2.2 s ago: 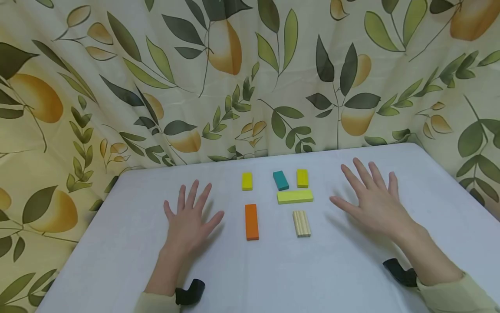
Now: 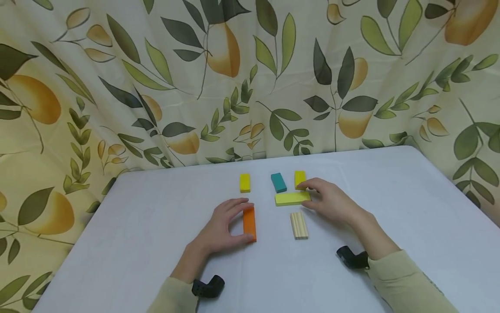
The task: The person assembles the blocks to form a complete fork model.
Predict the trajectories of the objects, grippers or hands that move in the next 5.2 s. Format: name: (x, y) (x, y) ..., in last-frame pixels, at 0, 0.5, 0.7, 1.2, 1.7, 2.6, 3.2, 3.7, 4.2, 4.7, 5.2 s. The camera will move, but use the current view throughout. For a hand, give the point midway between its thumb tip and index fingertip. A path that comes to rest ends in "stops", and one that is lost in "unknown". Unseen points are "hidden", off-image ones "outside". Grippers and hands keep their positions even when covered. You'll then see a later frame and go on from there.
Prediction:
long orange block: (249, 223) (249, 224) (249, 223) (249, 223) (249, 222) (259, 222) (269, 222) (272, 221) stops
long pale yellow block: (293, 198) (292, 198) (292, 199) (292, 199) (292, 198) (283, 195) (278, 195) (274, 195) stops
left hand: (264, 220) (264, 225) (263, 225) (262, 225) (263, 224) (273, 223) (282, 223) (285, 223) (287, 222) (287, 223) (286, 226)
right hand: (309, 196) (311, 199) (311, 200) (312, 199) (311, 198) (303, 195) (298, 196) (294, 196) stops

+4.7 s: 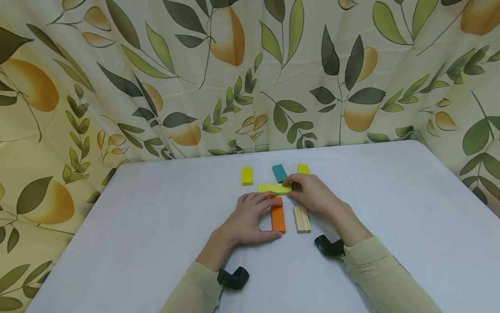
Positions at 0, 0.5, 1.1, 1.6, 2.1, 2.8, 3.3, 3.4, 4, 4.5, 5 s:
left hand: (290, 218) (289, 221) (290, 219) (290, 218) (290, 217) (290, 218) (289, 214) (287, 212) (284, 205) (288, 206) (290, 210)

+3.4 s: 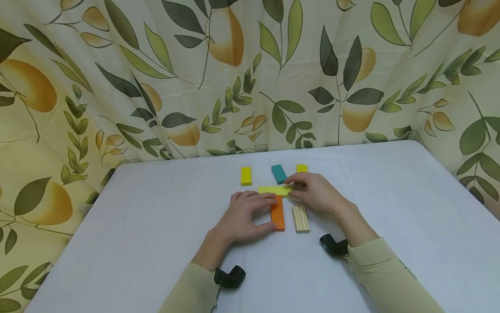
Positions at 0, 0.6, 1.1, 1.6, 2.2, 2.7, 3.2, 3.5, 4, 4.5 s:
striped natural wood block: (301, 219) (301, 219) (301, 219) (301, 219) (301, 219) (300, 216) (296, 218) (295, 224) (286, 235) (283, 242)
right hand: (296, 189) (298, 196) (303, 212) (308, 222) (309, 223) (308, 219) (305, 222) (304, 227) (294, 239) (291, 247)

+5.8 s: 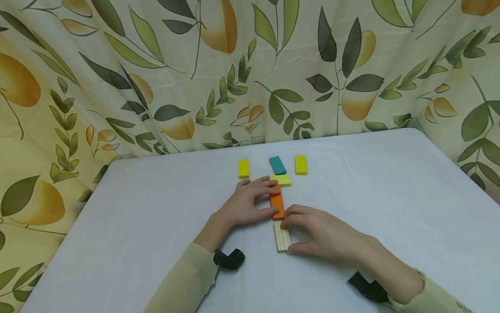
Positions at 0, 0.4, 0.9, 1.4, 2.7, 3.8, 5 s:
right hand: (292, 241) (292, 238) (292, 238) (293, 237) (289, 238) (300, 180) (305, 166)

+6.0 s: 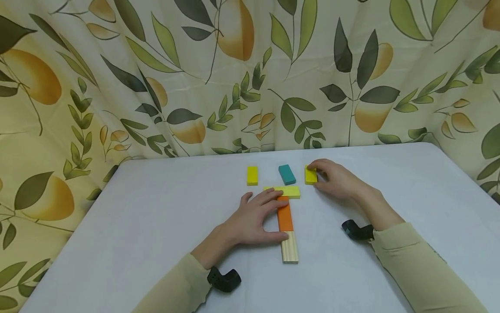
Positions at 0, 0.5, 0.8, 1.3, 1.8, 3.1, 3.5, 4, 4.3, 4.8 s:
short yellow block: (311, 175) (308, 175) (304, 175) (300, 176) (297, 176) stops
right hand: (320, 175) (317, 175) (313, 176) (309, 176) (307, 178) (306, 179) (306, 179) (309, 176) (305, 172) (293, 171)

